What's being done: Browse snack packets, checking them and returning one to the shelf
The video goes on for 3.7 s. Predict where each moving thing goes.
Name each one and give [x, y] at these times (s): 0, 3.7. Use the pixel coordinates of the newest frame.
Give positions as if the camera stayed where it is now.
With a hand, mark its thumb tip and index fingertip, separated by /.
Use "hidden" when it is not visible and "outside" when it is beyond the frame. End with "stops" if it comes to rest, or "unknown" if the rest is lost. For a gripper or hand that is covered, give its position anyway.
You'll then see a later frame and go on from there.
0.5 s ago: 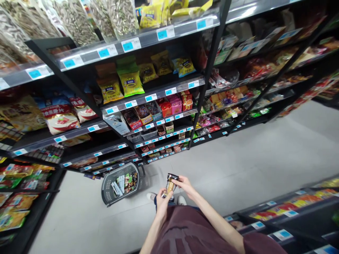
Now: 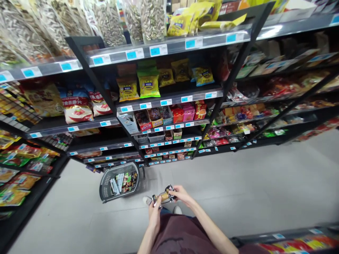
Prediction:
right hand: [169, 192]/[168, 193] [139, 188]/[140, 189]

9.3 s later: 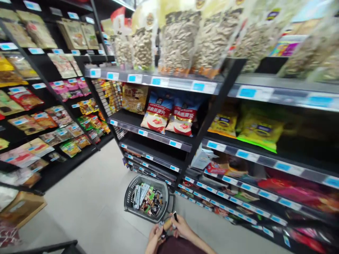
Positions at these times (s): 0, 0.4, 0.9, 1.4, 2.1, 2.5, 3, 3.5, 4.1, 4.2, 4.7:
small black and tan snack packet: [167, 224] [187, 220] [233, 239] outside outside outside outside outside outside outside outside
left hand: [162, 226]/[162, 227] [183, 220]/[178, 216] [228, 237]/[219, 230] outside outside/[252, 246] outside/[250, 251] outside outside [263, 253]/outside [263, 253]/[257, 253] outside/[250, 249]
right hand: [171, 217]/[169, 218] [193, 214]/[192, 217] [245, 238]/[241, 241] outside outside/[270, 249] outside outside outside outside outside outside

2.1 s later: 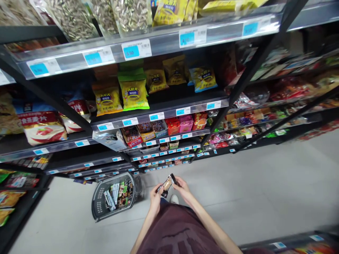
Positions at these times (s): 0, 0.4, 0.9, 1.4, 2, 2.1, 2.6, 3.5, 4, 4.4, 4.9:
small black and tan snack packet: [167, 185] [168, 186] [171, 191] [170, 194] [165, 191] [165, 192] [167, 192] [168, 189] [169, 189] [171, 188] [171, 187]
left hand: [164, 186]/[164, 184] [166, 190]/[165, 188] [167, 188]/[167, 186] [166, 188]/[167, 189] [162, 186]/[162, 190] [162, 187]/[163, 188] [163, 189]/[161, 187] [164, 189]/[163, 188] [164, 190]/[162, 186] [161, 189]/[166, 184] [172, 195]/[167, 186]
right hand: [172, 184]/[172, 178] [172, 184]/[171, 182] [172, 185]/[172, 186] [170, 187]/[171, 188] [167, 194]/[166, 196] [167, 195]/[166, 196] [168, 199]/[168, 195] [169, 195]/[170, 191] [171, 191]/[171, 187] [178, 189]/[172, 185] [181, 187]/[175, 179]

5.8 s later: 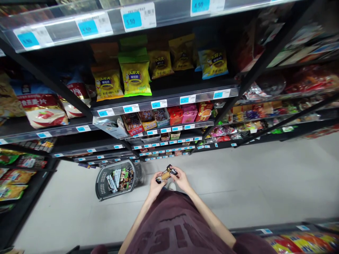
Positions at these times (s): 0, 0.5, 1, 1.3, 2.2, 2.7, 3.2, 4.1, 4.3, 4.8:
left hand: [166, 181]/[163, 173] [167, 178]/[167, 176] [169, 182]/[167, 179] [169, 182]/[166, 180] [168, 182]/[164, 182] [167, 181]/[164, 180] [168, 181]/[163, 183] [167, 180]/[165, 178] stops
right hand: [171, 175]/[170, 168] [174, 172]/[176, 167] [175, 171]/[177, 166] [174, 171]/[176, 166] [170, 182]/[169, 180] [169, 181]/[169, 178] [170, 182]/[169, 179] [171, 180]/[170, 176] stops

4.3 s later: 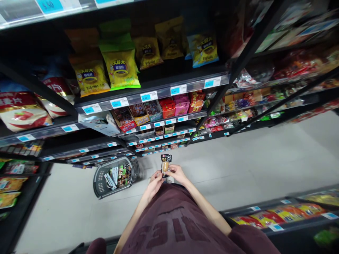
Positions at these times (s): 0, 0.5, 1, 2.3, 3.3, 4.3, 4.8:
small black and tan snack packet: [166, 165] [166, 164] [166, 164] [165, 165] [160, 168] [166, 174] [168, 172]
left hand: [162, 174]/[161, 173] [162, 173]/[160, 171] [163, 173]/[163, 171] [162, 173]/[161, 172] [164, 172]/[160, 164] [166, 173]/[164, 165] [168, 174]/[166, 165]
right hand: [166, 173]/[165, 169] [166, 171]/[165, 168] [167, 171]/[165, 168] [167, 172]/[164, 169] [164, 175]/[162, 172] [168, 167]/[169, 170] [171, 165]/[171, 169]

